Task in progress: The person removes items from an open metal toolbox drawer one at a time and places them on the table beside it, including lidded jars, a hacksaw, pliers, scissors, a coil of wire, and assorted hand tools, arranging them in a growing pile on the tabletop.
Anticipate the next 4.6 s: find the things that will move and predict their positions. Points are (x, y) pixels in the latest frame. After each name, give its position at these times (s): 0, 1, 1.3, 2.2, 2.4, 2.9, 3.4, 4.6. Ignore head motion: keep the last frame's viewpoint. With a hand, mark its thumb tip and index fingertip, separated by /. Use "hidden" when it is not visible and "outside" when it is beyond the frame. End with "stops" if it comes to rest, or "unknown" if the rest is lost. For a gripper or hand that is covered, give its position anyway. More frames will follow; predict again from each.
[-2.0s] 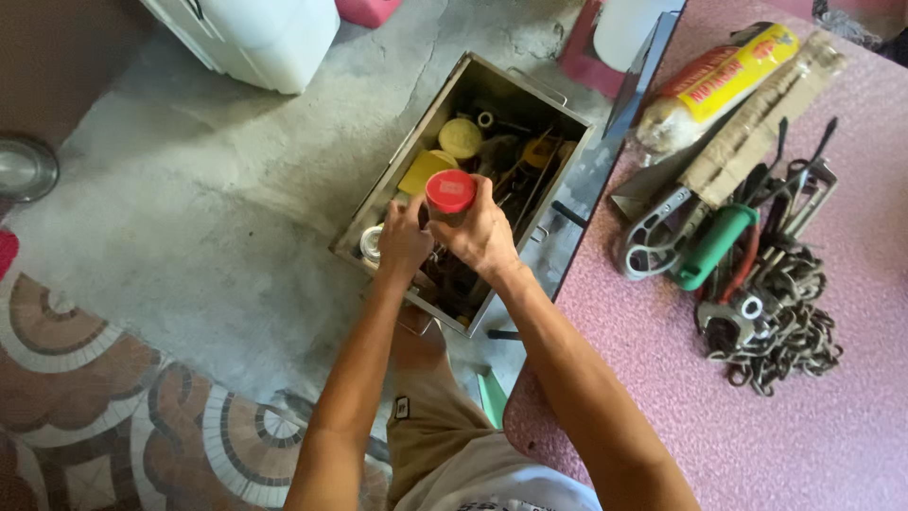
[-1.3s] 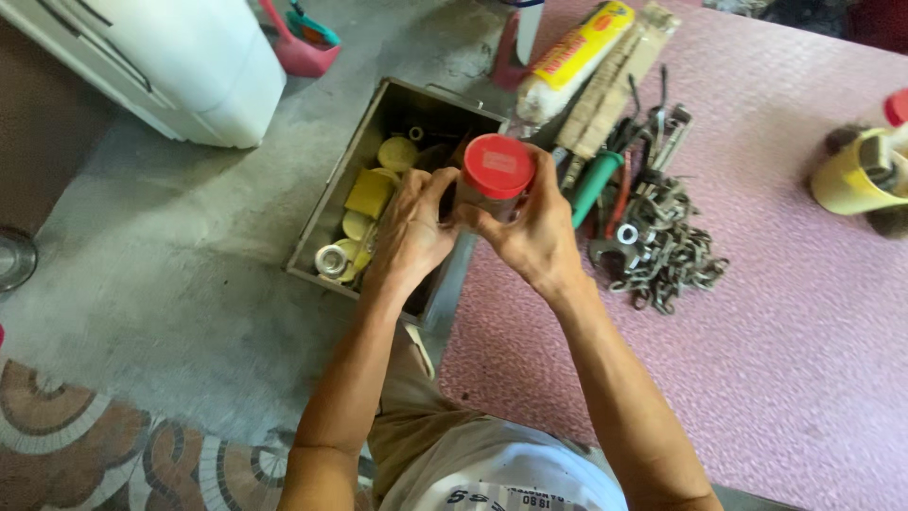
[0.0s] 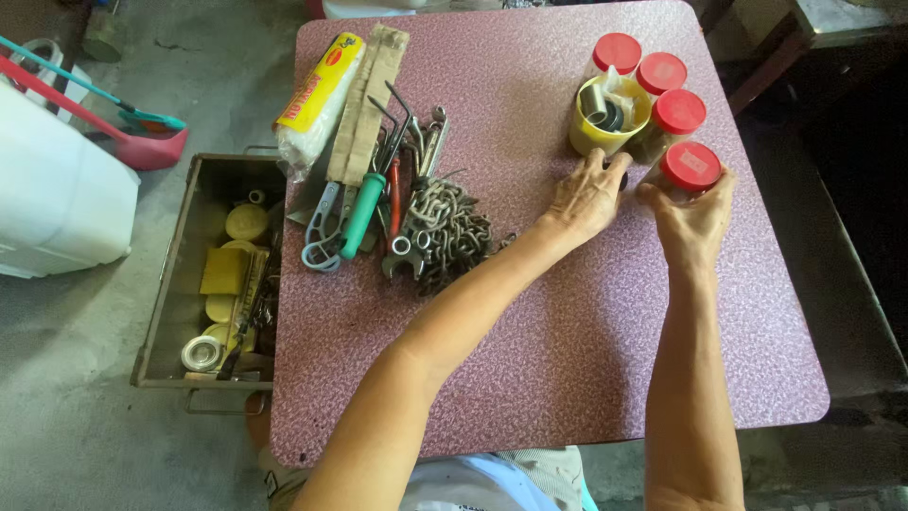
hacksaw with yellow blade: hidden hidden hidden hidden hidden (248, 277) (254, 272) (226, 269)
left hand: (613, 184)/(623, 157) (614, 191)/(632, 158) (576, 200)/(593, 170) (235, 281)/(233, 258) (233, 304)/(237, 289) (277, 335)/(272, 326) (278, 334)/(261, 328) (242, 324)/(241, 318)
right hand: (636, 187)/(702, 162) (651, 180)/(749, 141) (603, 194)/(654, 144) (261, 287)/(232, 251) (261, 302)/(240, 270) (278, 322)/(265, 297) (281, 316)/(270, 295) (278, 316)/(263, 291)

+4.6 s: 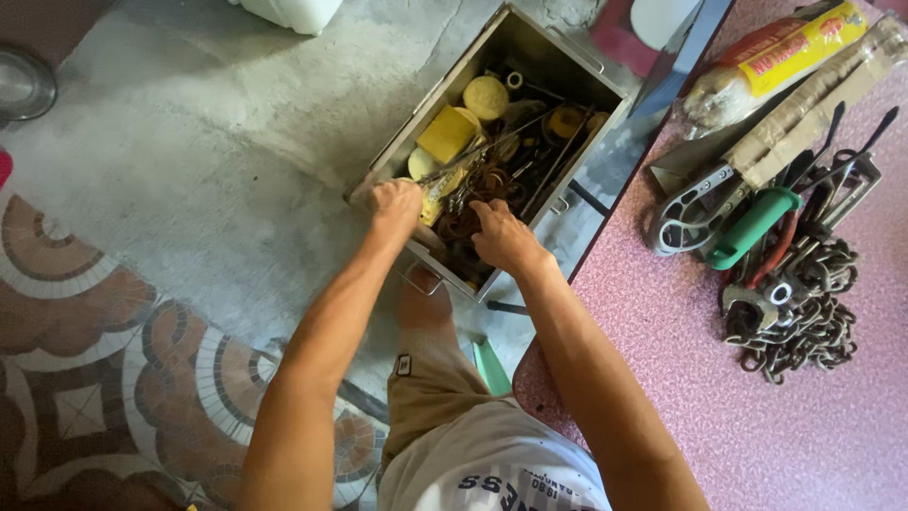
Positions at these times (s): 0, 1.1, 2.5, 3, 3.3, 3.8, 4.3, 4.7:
hacksaw with yellow blade: (461, 159) (478, 144) outside outside outside outside outside outside
left hand: (402, 203)/(402, 196) (438, 265)/(438, 240) (813, 451)/(829, 414) (847, 451)/(847, 425) (840, 444)/(835, 409) (832, 444)/(845, 407) (845, 429)/(876, 412) (832, 420)/(855, 411)
right hand: (478, 237)/(473, 200) (490, 192)/(523, 175) (903, 366)/outside (891, 373)/(899, 344) (881, 362)/(886, 337) (881, 363)/(893, 340) (901, 361)/outside (896, 356)/outside

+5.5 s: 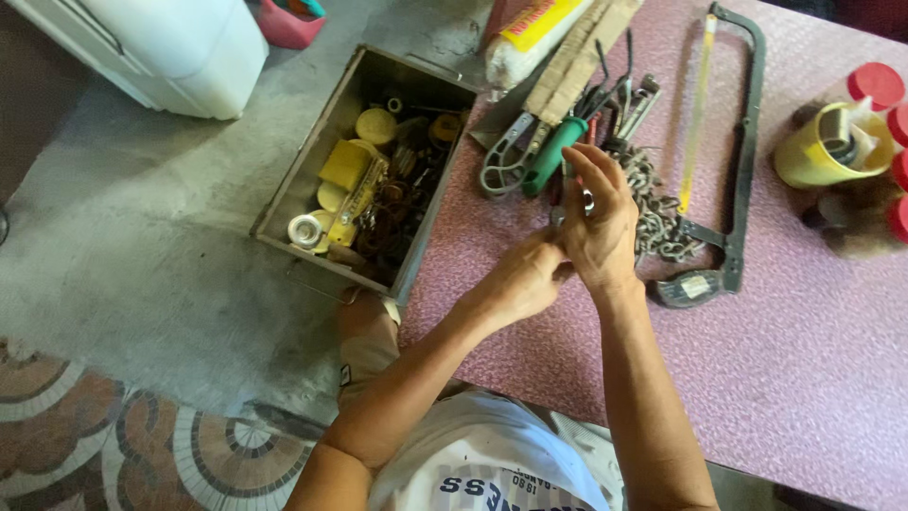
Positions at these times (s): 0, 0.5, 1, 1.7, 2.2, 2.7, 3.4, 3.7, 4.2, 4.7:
left hand: (576, 271)/(580, 263) (476, 241)/(482, 224) (401, 216)/(399, 204) (378, 219)/(375, 208) (399, 227)/(396, 206) (396, 233)/(395, 222) (398, 198)/(400, 192) (402, 208)/(405, 207) (404, 187)/(399, 182) (398, 174)/(392, 179)
right hand: (574, 182)/(568, 150) (466, 184)/(442, 159) (376, 174)/(368, 164) (396, 167)/(391, 152) (394, 146)/(391, 128) (393, 147)/(391, 126) (407, 136)/(415, 113) (411, 134)/(419, 113) stops

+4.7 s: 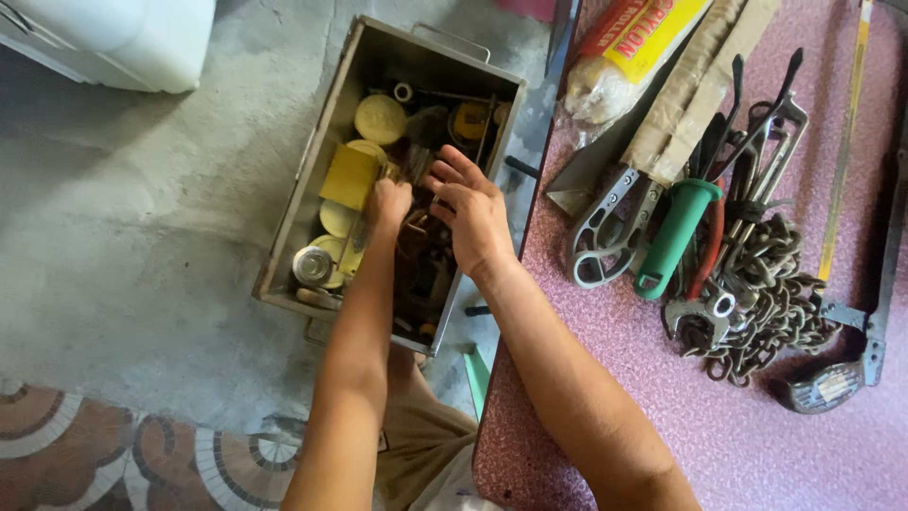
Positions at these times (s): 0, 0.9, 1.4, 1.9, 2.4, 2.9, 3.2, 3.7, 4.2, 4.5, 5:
screwdriver with brown handle: (403, 173) (434, 222) (426, 217) (427, 212) (431, 213) (462, 212) (611, 196) (858, 169) (869, 162) (876, 159) (813, 237)
tied bundle of wrenches: (383, 229) (383, 229) (396, 218) (394, 218) (394, 199) (421, 195) (628, 209) (798, 163) (806, 148) (802, 148) (763, 167)
left hand: (405, 184)/(397, 189) (381, 208)/(387, 202) (395, 232)/(383, 221) (398, 231)/(378, 219) (412, 232)/(397, 223) (430, 232)/(410, 219) (587, 261)/(562, 225) (750, 188)/(743, 159) (767, 160)/(764, 137) (751, 183)/(763, 153) (616, 203)/(622, 180)
right hand: (441, 184)/(449, 147) (423, 189)/(424, 175) (419, 183)/(422, 167) (419, 188)/(421, 172) (417, 202)/(425, 183) (448, 206)/(449, 162) (644, 211)/(701, 134) (802, 205)/(851, 146) (817, 215)/(834, 156) (869, 241)/(882, 161) (644, 255)/(650, 204)

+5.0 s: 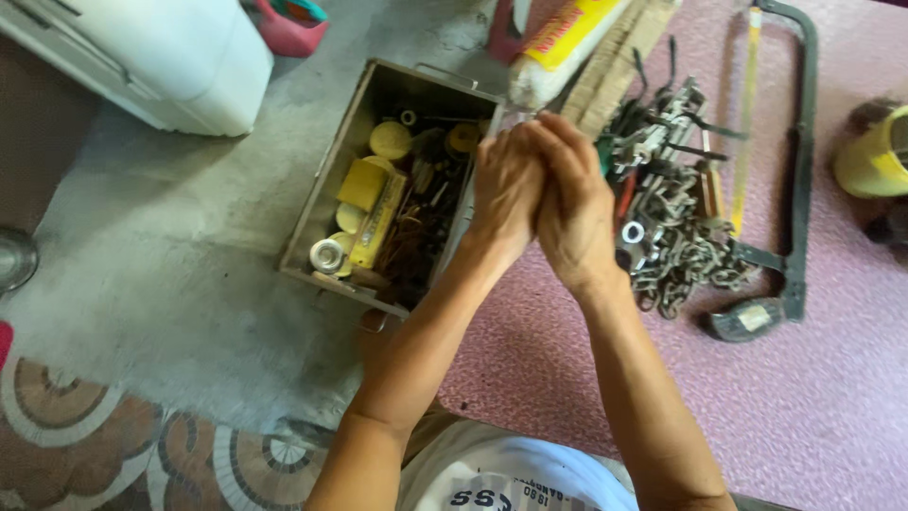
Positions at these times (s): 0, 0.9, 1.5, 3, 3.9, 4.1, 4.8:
long yellow packaged thermometer: (377, 220) (377, 220) (388, 212) (387, 225) (487, 86) (567, 69) (614, 69)
left hand: (542, 158)/(545, 142) (381, 249)/(381, 245) (380, 247)/(369, 224) (382, 244)/(372, 238) (465, 158)/(459, 130) (538, 118)/(540, 96) (593, 130)/(587, 118)
right hand: (540, 169)/(532, 127) (402, 220)/(385, 207) (411, 217)/(394, 203) (412, 211)/(401, 195) (474, 116)/(484, 57) (550, 89)/(562, 34) (576, 84)/(572, 50)

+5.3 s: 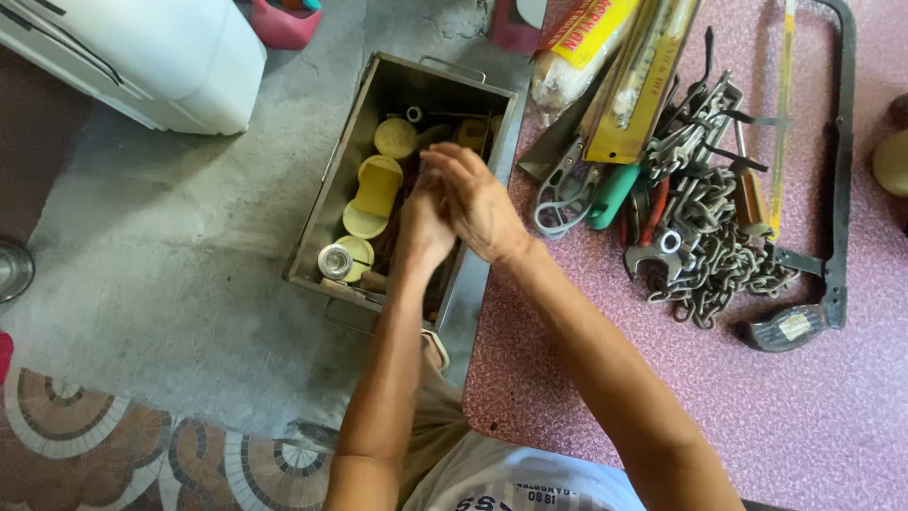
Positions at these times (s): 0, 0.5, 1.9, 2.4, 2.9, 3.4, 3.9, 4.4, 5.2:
tangled coil of tan wire: (405, 238) (405, 238) (417, 228) (417, 229) (407, 226) (409, 199) (495, 200) (859, 239) (796, 211)
left hand: (456, 194)/(450, 178) (427, 245)/(416, 222) (422, 249)/(414, 232) (423, 259)/(419, 246) (405, 228)/(393, 224) (422, 206)/(415, 202) (491, 207)/(483, 187) (728, 213)/(732, 182) (630, 224)/(641, 176)
right hand: (445, 176)/(423, 151) (450, 217)/(431, 192) (446, 216)/(430, 196) (443, 216)/(430, 196) (440, 224)/(431, 198) (420, 245)/(421, 165) (472, 245)/(481, 149) (664, 223)/(763, 128) (747, 197)/(818, 130)

